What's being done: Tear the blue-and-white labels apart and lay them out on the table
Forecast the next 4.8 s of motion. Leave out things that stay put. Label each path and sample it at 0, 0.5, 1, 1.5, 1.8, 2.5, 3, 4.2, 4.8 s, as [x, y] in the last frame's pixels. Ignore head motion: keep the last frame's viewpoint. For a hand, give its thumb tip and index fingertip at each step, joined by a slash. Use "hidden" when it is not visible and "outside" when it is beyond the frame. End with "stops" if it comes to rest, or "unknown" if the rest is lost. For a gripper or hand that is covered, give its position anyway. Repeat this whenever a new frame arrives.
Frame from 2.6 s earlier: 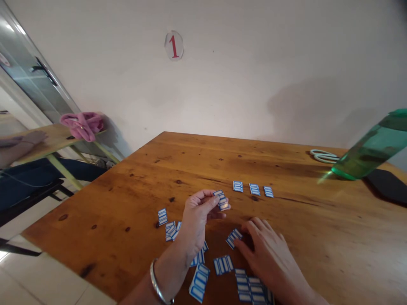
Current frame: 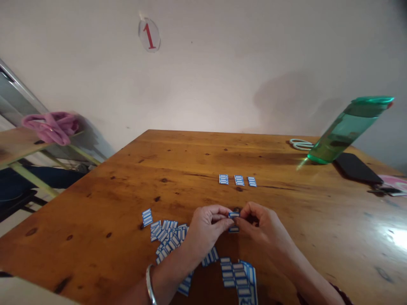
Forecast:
small stack of blue-and-white labels: [233, 222] [217, 205] [217, 205] [225, 214] [233, 219] [234, 221] [233, 216] [238, 220] [239, 222]
small blue-and-white label piece: [227, 272] [227, 272] [227, 273] [235, 227] [235, 221] hidden hidden hidden hidden
left hand: [237, 221]/[239, 218] [218, 202]/[217, 200] [219, 202]/[217, 201] [230, 213]/[227, 212] [240, 218]/[233, 216] [241, 218]/[235, 218] [232, 218]/[233, 222] [238, 219]/[233, 221] [239, 219]/[235, 223]
right hand: [235, 216]/[242, 226] [237, 255]/[232, 255] [236, 265]/[227, 264] [237, 217]/[239, 225] [239, 212]/[242, 220] [235, 213]/[239, 217] [232, 213]/[238, 219] [240, 213]/[240, 220] [239, 214]/[241, 221]

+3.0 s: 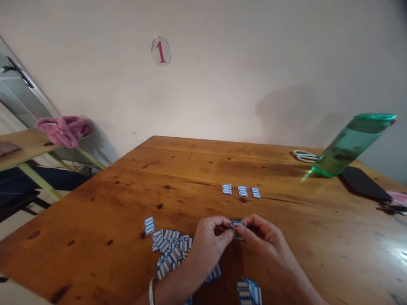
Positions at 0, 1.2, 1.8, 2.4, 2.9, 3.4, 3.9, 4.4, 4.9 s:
small stack of blue-and-white labels: [237, 229] [243, 234] [244, 236] [241, 232] [238, 227] stops
left hand: [237, 231]/[237, 235] [243, 233]/[238, 234] [245, 233]/[240, 236] [239, 228]/[237, 234] [234, 223]/[227, 229] [233, 226]/[241, 234] [240, 230]/[236, 239] [234, 223]/[232, 213] [242, 230]/[242, 229]

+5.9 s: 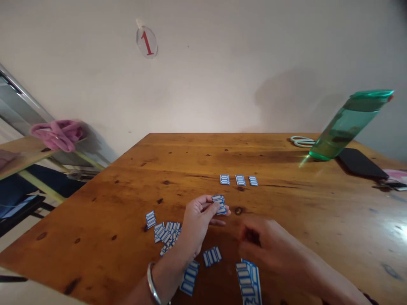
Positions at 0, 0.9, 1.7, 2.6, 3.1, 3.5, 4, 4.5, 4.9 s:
small stack of blue-and-white labels: [219, 204] [213, 199] [216, 204] [232, 219] [233, 216] [236, 214] [234, 215] [233, 214] [228, 214]
small blue-and-white label piece: [212, 256] [211, 258] [223, 234] [233, 213] hidden hidden hidden hidden hidden
left hand: [223, 203]/[222, 205] [214, 197]/[214, 198] [221, 200]/[219, 204] [240, 218]/[238, 222] [240, 217]/[236, 219] [238, 215]/[238, 216] [235, 215]/[233, 216] [232, 212]/[229, 213] [227, 210]/[228, 208]
right hand: [246, 242]/[244, 245] [219, 258]/[214, 254] [227, 238]/[225, 242] [237, 215]/[246, 223] [232, 211]/[238, 218] [237, 208]/[238, 217] stops

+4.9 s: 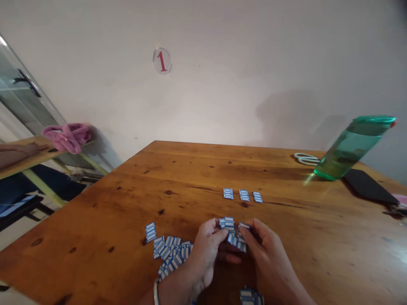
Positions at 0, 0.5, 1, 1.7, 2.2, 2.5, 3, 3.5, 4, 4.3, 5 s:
small stack of blue-and-white labels: [232, 231] [229, 224] [233, 225] [236, 229] [240, 229] [239, 228] [238, 228] [240, 228] [240, 229] [239, 225] [233, 229]
left hand: [232, 227]/[232, 225] [238, 226]/[237, 224] [234, 224]/[235, 220] [240, 232]/[247, 230] [236, 236]/[233, 212] [221, 232]/[223, 211] [226, 252]/[225, 222] [229, 257]/[227, 222] [230, 260]/[229, 223] [230, 233]/[229, 218] [230, 225]/[227, 228]
right hand: [239, 227]/[241, 236] [239, 234]/[238, 241] [243, 226]/[245, 233] [238, 229]/[239, 234] [241, 230]/[242, 237] [248, 231]/[243, 237] [243, 228]/[239, 234] [240, 228]/[237, 232] [239, 228]/[237, 233] stops

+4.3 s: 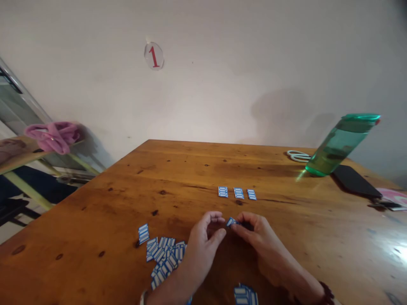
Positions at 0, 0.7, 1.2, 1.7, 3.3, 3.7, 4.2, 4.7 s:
small stack of blue-and-white labels: [233, 224] [227, 227] [228, 233] [227, 235] [218, 204] stops
left hand: [224, 232]/[223, 216] [224, 224]/[221, 227] [220, 232]/[227, 236] [220, 237]/[227, 236] [196, 207]/[199, 200] [196, 206]/[201, 201] [197, 207]/[203, 204] [174, 195]/[180, 190]
right hand: [230, 225]/[234, 233] [232, 223]/[233, 231] [235, 231]/[233, 238] [236, 235]/[232, 242] [221, 192]/[223, 189] [223, 196]/[226, 194] [222, 197]/[225, 194] unknown

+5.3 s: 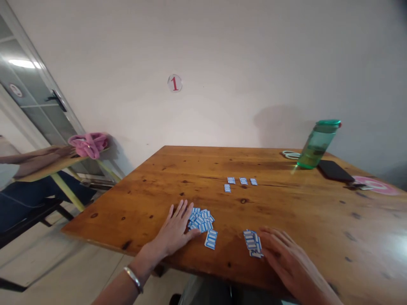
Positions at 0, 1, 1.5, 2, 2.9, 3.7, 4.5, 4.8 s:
pile of loose blue-and-white labels: [200, 220] [212, 234] [210, 237] stops
blue-and-white label strip: [249, 239] [249, 239] [249, 239] [249, 232] [210, 295] [210, 295] outside outside
left hand: [199, 230]/[194, 205] [228, 247]/[223, 223] [201, 233]/[201, 219] [217, 270]/[217, 249] [209, 277]/[219, 282] [199, 272]/[218, 280] [219, 297]/[219, 293] [223, 304]/[222, 295]
right hand: [263, 250]/[253, 239] [247, 256]/[236, 238] [256, 235]/[252, 231] [250, 227]/[251, 233] [224, 238]/[217, 239] [226, 238]/[220, 239] [231, 302]/outside [232, 300]/[235, 304]

